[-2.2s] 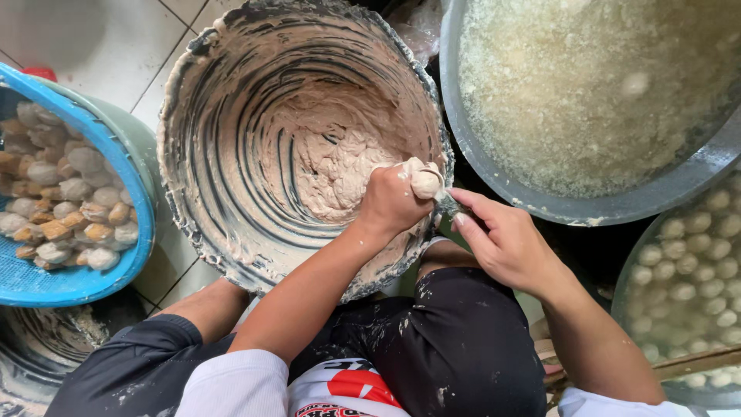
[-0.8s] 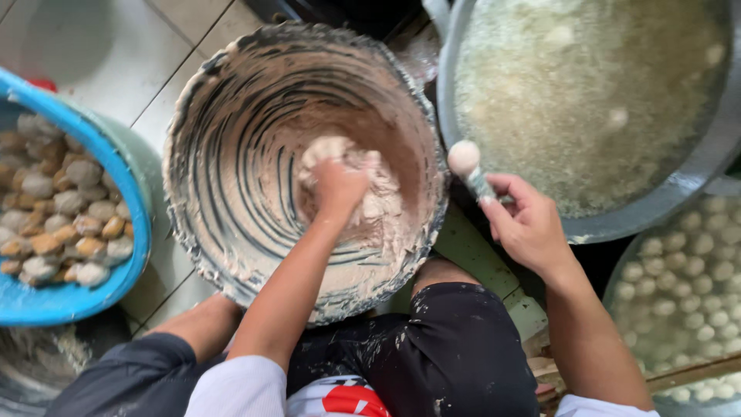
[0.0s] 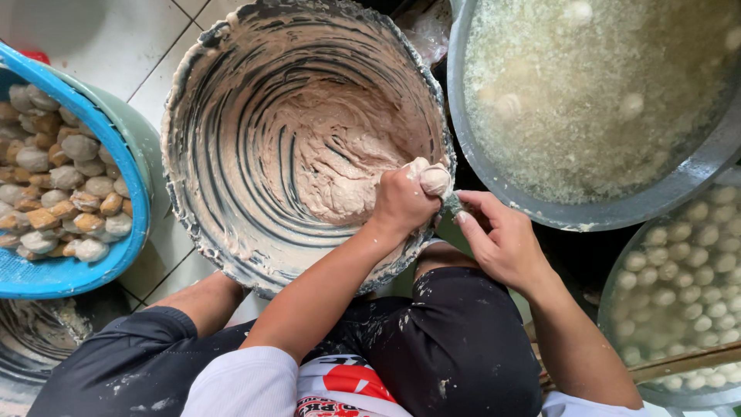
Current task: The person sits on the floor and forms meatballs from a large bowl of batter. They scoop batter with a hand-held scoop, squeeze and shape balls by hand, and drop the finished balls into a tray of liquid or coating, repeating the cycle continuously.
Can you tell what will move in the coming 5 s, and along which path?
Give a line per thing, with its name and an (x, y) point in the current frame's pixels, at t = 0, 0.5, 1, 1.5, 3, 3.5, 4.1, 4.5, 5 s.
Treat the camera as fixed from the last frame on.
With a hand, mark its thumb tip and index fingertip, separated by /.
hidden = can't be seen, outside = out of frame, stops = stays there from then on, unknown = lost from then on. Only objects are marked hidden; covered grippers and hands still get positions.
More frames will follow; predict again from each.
small metal scoop: (446, 193) (535, 153) (446, 189) (551, 150) (552, 140) (452, 180) (535, 155) (440, 188) (563, 139)
pale pink batter ball: (434, 180) (524, 141) hidden hidden hidden hidden hidden hidden hidden
pale pink batter ball: hidden hidden hidden hidden hidden (425, 177) (523, 139) hidden hidden
left hand: (443, 184)/(429, 176) (422, 168)/(405, 171) (435, 180)/(423, 169) (389, 126)/(363, 112) (431, 181)/(403, 163) (443, 184)/(428, 171) (418, 162)/(401, 172) (438, 185)/(422, 176) (392, 117)/(370, 103)
right hand: (464, 215)/(460, 193) (540, 182)/(552, 158) (465, 214)/(456, 190) (549, 180)/(564, 155) (548, 173)/(563, 148) (470, 207)/(466, 180) (540, 180)/(550, 154) (456, 214)/(452, 185) (558, 177)/(564, 155)

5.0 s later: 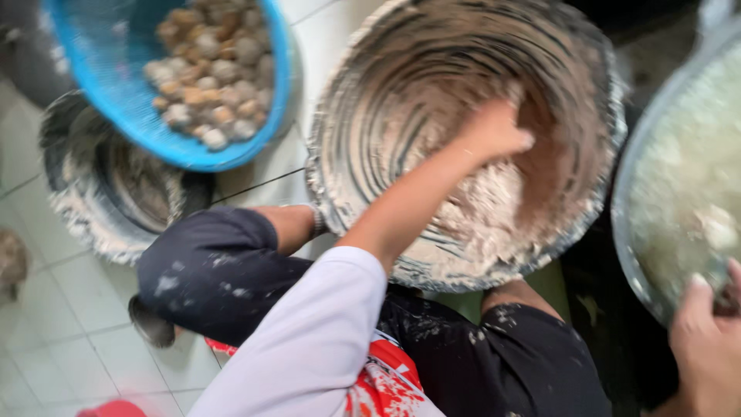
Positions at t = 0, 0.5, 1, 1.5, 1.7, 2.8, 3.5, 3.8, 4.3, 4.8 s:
small metal scoop: (720, 243) (657, 232) (580, 223) (604, 229) (606, 233) (646, 234) (550, 232) (608, 236) (711, 239) (555, 240)
pale pink batter ball: hidden hidden (536, 206) (603, 210) (608, 214) hidden hidden hidden hidden hidden
pale pink batter ball: hidden hidden hidden hidden hidden hidden (539, 216) (605, 217) hidden hidden
left hand: (534, 140)/(514, 117) (547, 184)/(525, 195) (559, 220)/(543, 206) (498, 159)/(481, 137) (492, 175)/(473, 157) (517, 190)/(489, 181) (547, 228)/(536, 214) (519, 204)/(497, 194) (545, 209)/(521, 208) (544, 226)/(541, 211)
right hand: (692, 279)/(710, 260) (645, 266)/(679, 242) (583, 262)/(597, 232) (603, 260)/(604, 232) (598, 264)/(609, 235) (638, 264)/(646, 236) (563, 264)/(572, 236) (604, 266)/(616, 238) (686, 271)/(717, 252) (566, 271)/(569, 241)

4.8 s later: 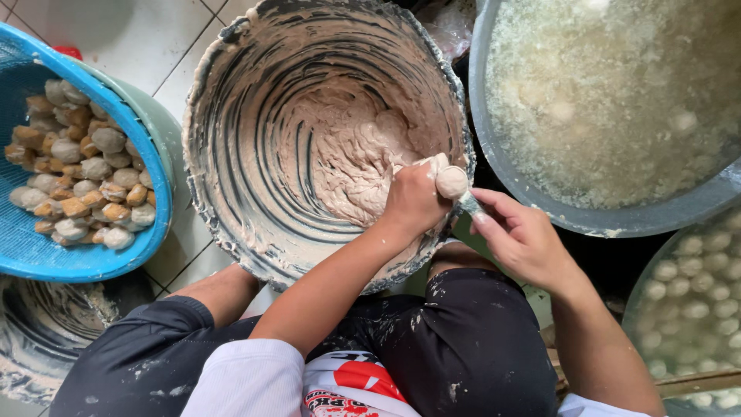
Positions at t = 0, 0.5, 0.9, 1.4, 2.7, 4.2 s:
small metal scoop: (462, 195) (582, 146) (516, 162) (463, 197) (553, 146) (453, 187)
left hand: (452, 185)/(444, 173) (399, 120)/(373, 116) (454, 165)/(441, 163) (440, 176)/(425, 169) (418, 186)/(404, 183) (453, 180)/(438, 171)
right hand: (482, 218)/(475, 190) (560, 173)/(564, 157) (527, 188)/(525, 175) (484, 217)/(474, 195) (560, 173)/(572, 150) (471, 209)/(461, 185)

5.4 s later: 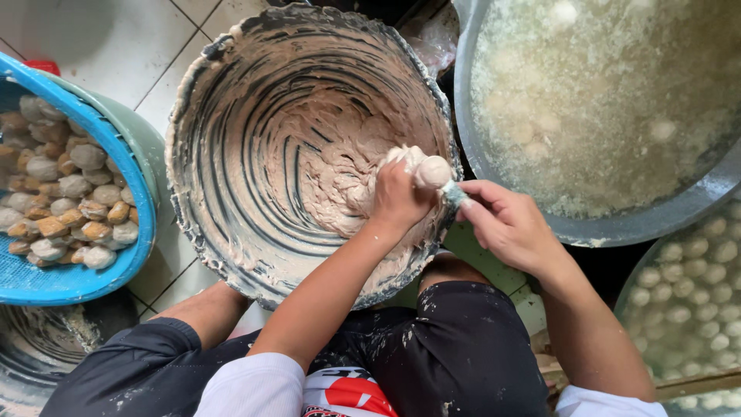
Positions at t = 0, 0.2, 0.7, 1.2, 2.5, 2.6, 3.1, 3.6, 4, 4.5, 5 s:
small metal scoop: (446, 185) (499, 143) (450, 175) (558, 108) (513, 105) (509, 116) (448, 177) (547, 86) (451, 178) (512, 170) (452, 196)
pale pink batter ball: (433, 173) (490, 127) hidden hidden hidden hidden hidden hidden hidden hidden hidden
pale pink batter ball: hidden hidden (429, 173) (546, 95) hidden hidden hidden hidden hidden hidden hidden
pale pink batter ball: hidden hidden hidden hidden hidden hidden hidden hidden (430, 177) (504, 156) hidden
left hand: (434, 178)/(423, 164) (420, 178)/(400, 171) (443, 181)/(429, 172) (395, 127)/(368, 89) (424, 170)/(409, 174) (426, 166)/(413, 170) (427, 182)/(407, 164) (430, 185)/(414, 184) (448, 182)/(430, 172) (423, 177)/(408, 178) (448, 192)/(434, 187)
right hand: (470, 204)/(459, 184) (507, 172)/(507, 147) (471, 203)/(470, 173) (555, 146)/(571, 114) (520, 138)/(528, 110) (512, 155)/(515, 127) (469, 198)/(458, 174) (549, 125)/(558, 105) (473, 206)/(472, 181) (525, 198)/(529, 171) (469, 222)/(466, 194)

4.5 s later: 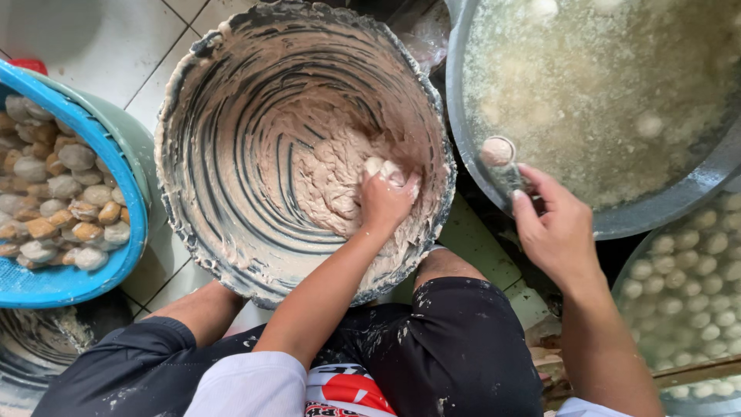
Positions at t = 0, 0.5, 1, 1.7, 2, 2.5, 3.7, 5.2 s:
small metal scoop: (505, 166) (445, 192) (581, 165) (437, 207) (474, 194) (518, 178) (446, 201) (490, 175)
pale pink batter ball: hidden (435, 181) (574, 150) hidden hidden hidden hidden hidden
pale pink batter ball: hidden hidden hidden (425, 197) (463, 180) hidden hidden hidden
left hand: (417, 173)/(402, 175) (442, 188)/(427, 183) (373, 105)/(345, 86) (437, 202)/(425, 192) (384, 148)/(361, 142) (431, 186)/(415, 188) (442, 200)/(432, 191) (420, 194)/(391, 182)
right hand: (517, 193)/(522, 166) (462, 218)/(459, 190) (580, 196)/(598, 167) (460, 231)/(452, 204) (491, 220)/(486, 194) (523, 206)/(524, 188) (463, 228)/(460, 198) (494, 201)/(497, 172)

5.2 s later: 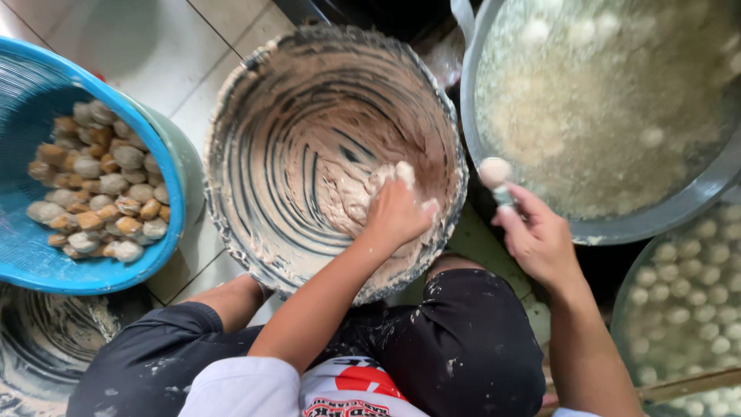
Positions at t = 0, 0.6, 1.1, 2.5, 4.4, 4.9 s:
small metal scoop: (500, 188) (723, 290) (732, 296) hidden hidden (495, 217)
wooden-handled strainer ladle: (690, 386) hidden hidden outside hidden (697, 393)
left hand: (433, 205)/(406, 195) (399, 216)/(377, 199) (357, 245)/(335, 227) (367, 267)/(349, 248) (399, 193)/(398, 204) (459, 207)/(443, 200)
right hand: (503, 212)/(507, 185) (706, 316)/(715, 302) (713, 300)/(726, 294) outside unknown

